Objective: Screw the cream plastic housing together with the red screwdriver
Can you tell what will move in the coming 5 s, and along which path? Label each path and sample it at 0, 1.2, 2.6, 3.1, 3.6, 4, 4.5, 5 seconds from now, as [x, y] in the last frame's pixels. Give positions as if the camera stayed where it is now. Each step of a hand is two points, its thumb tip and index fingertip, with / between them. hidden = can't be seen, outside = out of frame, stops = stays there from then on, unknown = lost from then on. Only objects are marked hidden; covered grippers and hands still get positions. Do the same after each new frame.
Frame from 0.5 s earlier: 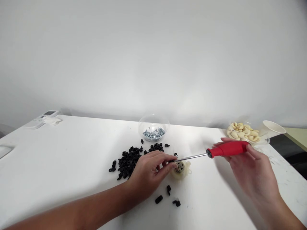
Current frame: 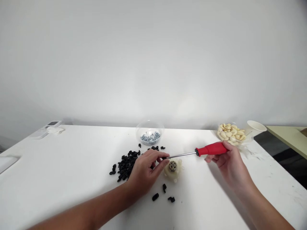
red screwdriver: [203, 151] [214, 155] [209, 161] [214, 160] [212, 160] [210, 160] [209, 160] [215, 159]
cream plastic housing with motor: [173, 169] [174, 169] [176, 172] [179, 172] [183, 172] [182, 169] [180, 169] [177, 165]
left hand: [166, 160]/[169, 157] [163, 174]/[165, 172] [167, 168]/[167, 167] [166, 167]/[169, 167] [171, 167]/[174, 168] [172, 170]/[175, 171] [169, 172]/[172, 172] [166, 166]/[170, 161]
right hand: [221, 141]/[212, 150] [234, 147]/[227, 147] [225, 147]/[219, 149] [230, 146]/[223, 148] [227, 144]/[221, 148] [224, 144]/[219, 149] [221, 144]/[217, 151] [230, 144]/[223, 147]

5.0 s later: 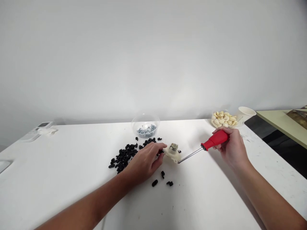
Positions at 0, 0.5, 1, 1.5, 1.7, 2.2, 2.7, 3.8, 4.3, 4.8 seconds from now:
red screwdriver: [208, 144] [208, 143] [205, 144] [202, 145] [205, 143] [213, 138] [214, 140] [209, 142] [208, 142] [216, 135]
left hand: [162, 155]/[166, 150] [165, 154]/[164, 149] [165, 156]/[164, 153] [166, 156]/[168, 151] [164, 154]/[167, 152] [168, 160]/[173, 158] [167, 156]/[169, 155] [165, 157]/[166, 155] [166, 157]/[167, 156] [162, 155]/[164, 155]
right hand: [222, 129]/[215, 133] [223, 129]/[217, 132] [219, 129]/[214, 134] [217, 130]/[213, 134] [223, 129]/[218, 132] [234, 128]/[234, 129] [233, 129]/[230, 130] [225, 131]/[221, 133] [225, 131]/[221, 133] [236, 127]/[235, 130]

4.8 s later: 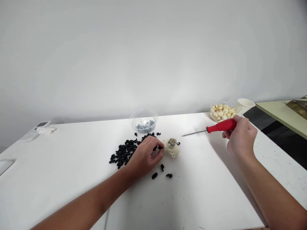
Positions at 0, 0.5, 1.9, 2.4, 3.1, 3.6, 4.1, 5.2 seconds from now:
red screwdriver: [213, 128] [200, 130] [195, 130] [194, 131] [193, 132] [192, 131] stops
cream plastic housing with motor: [172, 146] [166, 149] [162, 150] [162, 150] [162, 150] [160, 147] [159, 146] [158, 144]
left hand: [160, 149]/[162, 149] [156, 146]/[162, 144] [154, 145]/[161, 141] [154, 145]/[160, 140] [153, 144]/[159, 140] [152, 142]/[158, 137] stops
right hand: [233, 119]/[233, 122] [221, 117]/[210, 125] [214, 119]/[204, 128] [212, 120]/[202, 128] [212, 121]/[202, 126] [210, 122]/[204, 125] [208, 122]/[202, 132] [209, 123]/[207, 128]

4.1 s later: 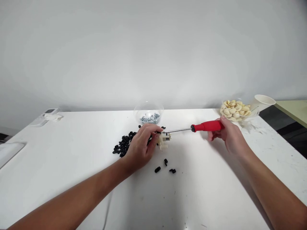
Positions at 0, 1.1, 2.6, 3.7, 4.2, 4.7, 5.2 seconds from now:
red screwdriver: [198, 128] [197, 127] [191, 127] [189, 130] [192, 134] [191, 133] [189, 135]
cream plastic housing with motor: [163, 140] [162, 138] [154, 131] [149, 131] [150, 135] [149, 134] [148, 133]
left hand: [156, 135]/[162, 131] [155, 134]/[162, 131] [155, 138]/[157, 119] [153, 134]/[156, 122] [156, 141]/[155, 122] [153, 137]/[157, 125] [151, 133]/[155, 124]
right hand: [219, 118]/[210, 128] [220, 119]/[217, 125] [203, 130]/[201, 129] [195, 138]/[198, 133] [202, 132]/[212, 146] [200, 133]/[206, 141] [192, 144]/[195, 138]

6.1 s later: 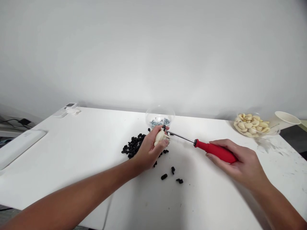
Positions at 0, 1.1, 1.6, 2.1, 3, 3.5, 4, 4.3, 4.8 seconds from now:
right hand: [208, 154]/[210, 148] [206, 156]/[208, 148] [207, 145]/[212, 156] [210, 153]/[211, 145] [207, 150]/[209, 150] [206, 159]/[208, 152] [206, 150]/[206, 157] [209, 152]/[209, 144] [210, 147]/[209, 157]

